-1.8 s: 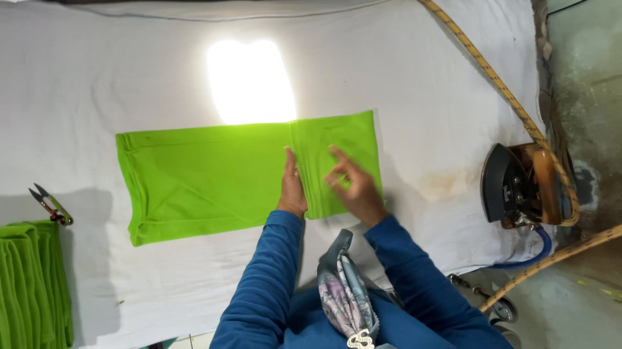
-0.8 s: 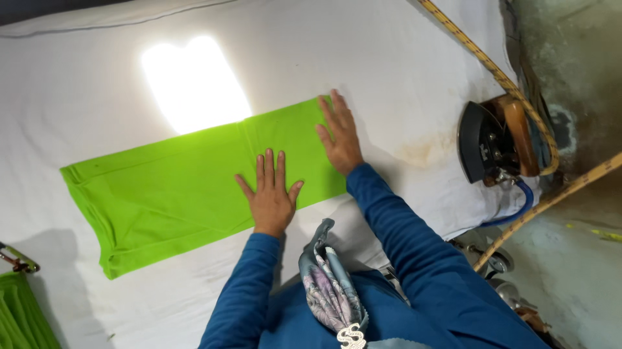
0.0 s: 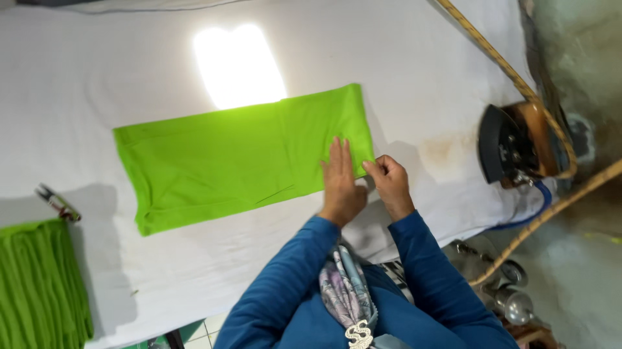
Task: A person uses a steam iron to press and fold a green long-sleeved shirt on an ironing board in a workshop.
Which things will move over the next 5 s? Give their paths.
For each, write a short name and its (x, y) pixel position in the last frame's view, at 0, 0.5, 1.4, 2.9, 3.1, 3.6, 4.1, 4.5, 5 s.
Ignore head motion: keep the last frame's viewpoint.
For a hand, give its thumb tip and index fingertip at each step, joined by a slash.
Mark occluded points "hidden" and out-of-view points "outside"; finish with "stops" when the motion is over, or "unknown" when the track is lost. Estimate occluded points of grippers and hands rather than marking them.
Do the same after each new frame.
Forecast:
lime green printed shirt: (248, 157) (197, 158) (189, 173) (328, 141) (387, 133) (353, 145) (343, 141) stops
left hand: (358, 192)/(346, 146) (198, 198)/(200, 180) (154, 226)/(141, 224) (254, 96)/(261, 51) (326, 81)/(338, 68) (284, 133)/(300, 119) (335, 177)/(322, 149) (340, 178)/(321, 147) (343, 179)/(338, 149)
right hand: (366, 168)/(372, 177) (237, 190)/(232, 156) (211, 158)/(221, 124) (378, 188)/(391, 172) (370, 207)/(372, 193) (325, 199)/(326, 187) (370, 160)/(384, 136) (445, 144)/(455, 130) (518, 141)/(524, 140)

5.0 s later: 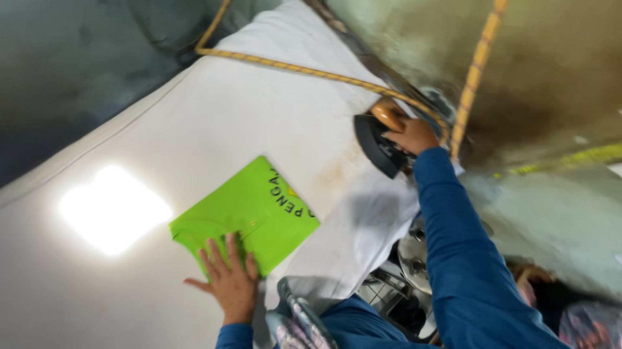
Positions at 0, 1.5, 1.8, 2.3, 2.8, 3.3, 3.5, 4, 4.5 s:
lime green printed shirt: (245, 218) (245, 218) (245, 218) (245, 218) (245, 218) (246, 225) (254, 219) (235, 207) outside
black steam iron with wooden handle: (384, 141) (234, 250) (262, 275) (287, 207) (370, 150) (380, 146) hidden hidden hidden
left hand: (251, 260)/(229, 238) (219, 302)/(225, 299) (192, 315)/(198, 306) (222, 304)/(206, 289) (231, 316)/(212, 304) (240, 300)/(230, 298) (247, 289)/(233, 286) (237, 289)/(225, 270) outside
right hand: (386, 140)/(394, 134) (255, 253)/(245, 239) (284, 291)/(275, 283) (302, 205)/(302, 199) (372, 149)/(381, 143) (372, 115)/(385, 116) (268, 160)/(257, 160) (204, 206)/(206, 193) outside

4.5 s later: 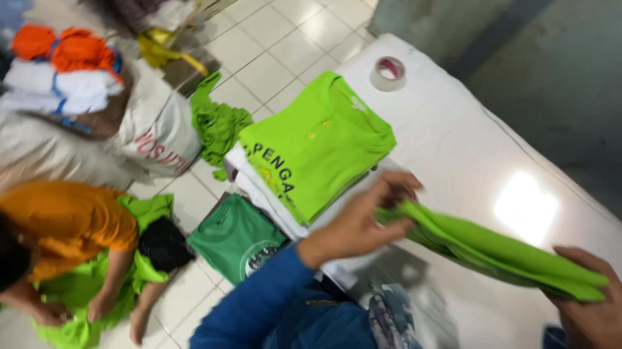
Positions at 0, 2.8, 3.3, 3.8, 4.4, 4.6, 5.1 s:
right hand: (540, 288)/(569, 259) outside outside outside outside outside outside

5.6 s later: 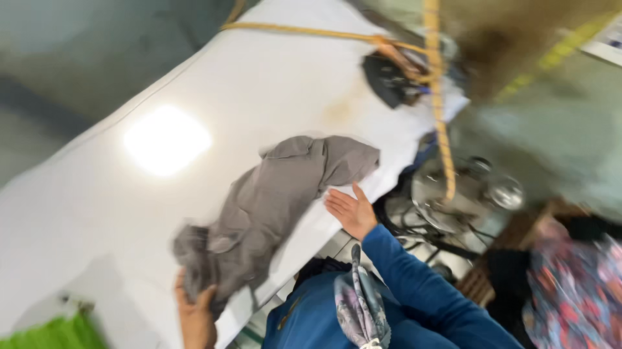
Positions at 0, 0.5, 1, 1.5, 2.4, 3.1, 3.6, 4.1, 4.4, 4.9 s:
gray cargo shorts: (272, 208) (255, 222) (188, 122) (246, 160) (202, 62) (236, 196) (209, 196) (201, 201) (210, 202) (199, 204)
left hand: (218, 295)/(205, 284) (204, 257)/(185, 259) (61, 262)/(63, 260) (174, 264)/(161, 267) (93, 104)/(94, 97) (153, 230)/(160, 234) (172, 229)/(171, 227) (201, 273)/(176, 248) (220, 282)/(213, 269) (182, 264)/(188, 260)
right hand: (357, 188)/(334, 195) (328, 162)/(342, 143) (338, 77)/(339, 67) (318, 128)/(312, 121) (249, 96)/(249, 86) (224, 247)/(216, 245) (217, 199)/(213, 198) (168, 227)/(165, 223) (171, 222)/(166, 216) (169, 242)/(156, 242)

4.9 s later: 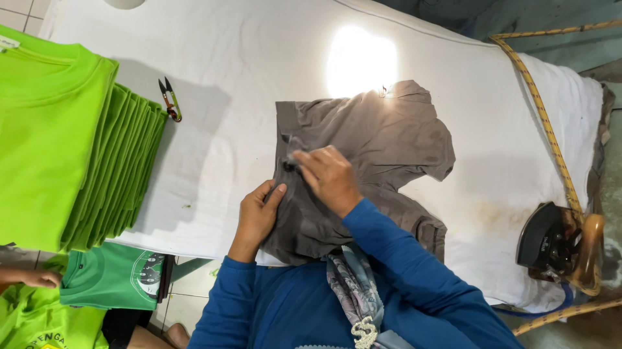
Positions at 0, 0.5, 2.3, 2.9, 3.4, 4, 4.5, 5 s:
gray cargo shorts: (360, 174) (397, 195) outside (368, 148) (366, 160) (365, 158) (353, 155) (361, 165)
left hand: (285, 190)/(289, 190) (366, 185)/(368, 173) outside (306, 68)/(295, 49) (322, 184)/(310, 154) (262, 204)/(252, 208) (245, 206)/(236, 199) (306, 215)/(296, 187)
right hand: (303, 170)/(296, 159) (388, 191)/(388, 176) outside (320, 218)/(311, 204) (421, 188)/(438, 172) (457, 230)/(461, 238) (448, 229)/(453, 236) (448, 237)/(457, 221)

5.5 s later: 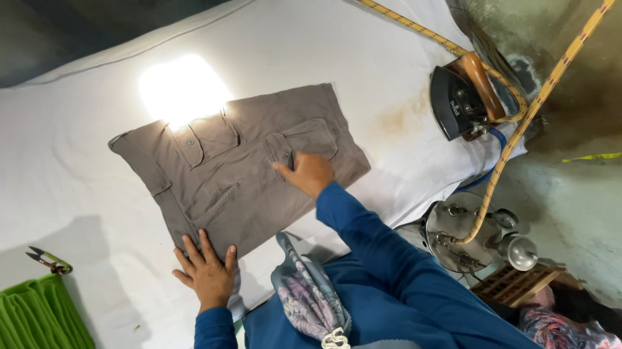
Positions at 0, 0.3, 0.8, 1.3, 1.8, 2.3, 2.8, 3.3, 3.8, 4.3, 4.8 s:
black steam iron with wooden handle: (462, 99) (462, 99) (462, 99) (462, 99) (462, 99) (462, 99) (459, 98) (414, 106) (306, 108) (253, 120) (225, 97)
left hand: (234, 252)/(202, 236) (235, 253)/(203, 234) (312, 172)/(302, 146) (318, 176)/(310, 148) (328, 138)/(331, 115) (349, 152)/(337, 120) (355, 188)/(349, 151) (296, 167)/(293, 150) (190, 188)/(162, 175) (117, 156)/(100, 150) (136, 148)/(128, 146)
right hand: (283, 169)/(302, 174) (296, 171)/(311, 177) (306, 155)/(308, 128) (334, 146)/(342, 147) (330, 156)/(336, 150) (420, 113)/(421, 106) (467, 100)/(475, 95) (422, 112)/(421, 90) (317, 103)/(316, 95) (262, 120)/(261, 108) (233, 95)/(236, 89)

